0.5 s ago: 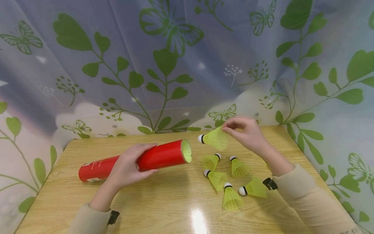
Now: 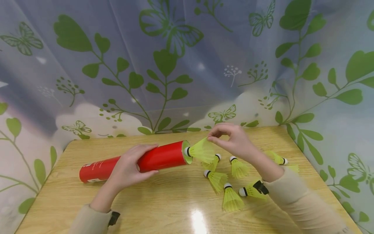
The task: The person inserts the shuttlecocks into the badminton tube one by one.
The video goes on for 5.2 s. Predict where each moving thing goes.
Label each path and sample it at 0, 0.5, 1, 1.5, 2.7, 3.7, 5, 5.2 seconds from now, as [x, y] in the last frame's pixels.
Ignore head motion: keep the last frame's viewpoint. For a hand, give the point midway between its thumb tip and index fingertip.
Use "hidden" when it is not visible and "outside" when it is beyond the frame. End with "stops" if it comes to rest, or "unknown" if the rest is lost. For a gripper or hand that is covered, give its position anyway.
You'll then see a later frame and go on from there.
yellow shuttlecock: [201, 151] [194, 154] [189, 154] [187, 155] hidden hidden hidden hidden
yellow shuttlecock: [213, 163] [213, 163] [213, 163] [213, 163] [213, 163] [209, 162] [223, 144] [221, 141]
right hand: [207, 138] [197, 143] [192, 145] [188, 145] [207, 150] [211, 160] [226, 136] [224, 133]

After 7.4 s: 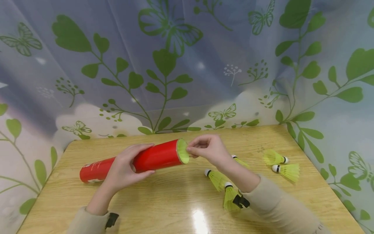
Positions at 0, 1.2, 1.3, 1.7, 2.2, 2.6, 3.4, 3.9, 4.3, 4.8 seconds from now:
yellow shuttlecock: [216, 179] [216, 179] [216, 179] [216, 179] [216, 179] [216, 179] [217, 172] [212, 156] [210, 152] [201, 150]
right hand: [187, 147] [211, 152] [214, 155] [220, 163] [222, 169] [221, 171] [219, 160] [216, 144] [215, 138] [207, 136]

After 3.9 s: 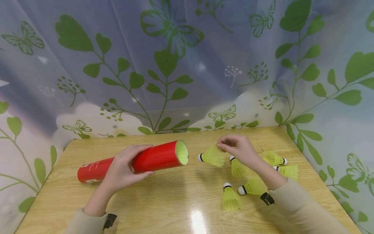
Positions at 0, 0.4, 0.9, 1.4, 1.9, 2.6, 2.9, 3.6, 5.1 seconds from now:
yellow shuttlecock: [212, 156] [210, 152] [201, 150] [189, 155] [186, 155] [183, 155] [183, 155] hidden hidden
right hand: [216, 144] [215, 139] [207, 136] [192, 141] [191, 145] [184, 147] [183, 147] [204, 145] [246, 159]

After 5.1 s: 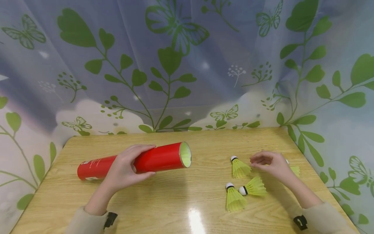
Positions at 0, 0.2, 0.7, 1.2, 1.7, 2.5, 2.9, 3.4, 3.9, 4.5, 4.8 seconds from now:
yellow shuttlecock: [239, 166] [239, 166] [239, 166] [238, 165] [237, 159] [219, 152] [210, 151] [195, 157] [189, 160] stops
right hand: [248, 160] [247, 161] [245, 165] [246, 159] [243, 149] [225, 138] [217, 137] [202, 143] [195, 150] [188, 151] [188, 151]

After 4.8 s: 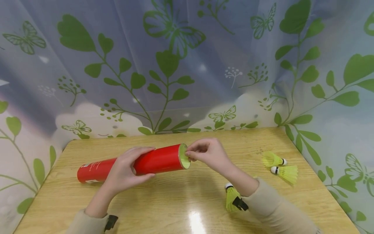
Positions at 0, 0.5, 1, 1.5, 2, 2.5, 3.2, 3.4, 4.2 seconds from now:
yellow shuttlecock: [231, 198] [231, 198] [231, 198] [231, 198] [231, 198] [231, 198] [232, 195] [234, 190] [228, 175]
right hand: [187, 152] [197, 149] [217, 158] [231, 174] [234, 186] [234, 193] [234, 185] [234, 179] [229, 161]

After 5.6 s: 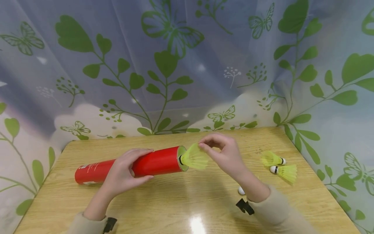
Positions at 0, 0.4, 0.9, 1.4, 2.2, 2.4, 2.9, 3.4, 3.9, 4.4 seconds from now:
yellow shuttlecock: [194, 158] [189, 160] [186, 160] [183, 159] [183, 160] hidden hidden hidden hidden hidden
right hand: [199, 144] [192, 147] [191, 153] [185, 152] [186, 152] [190, 151] [208, 154] [227, 159] [245, 161] [254, 165]

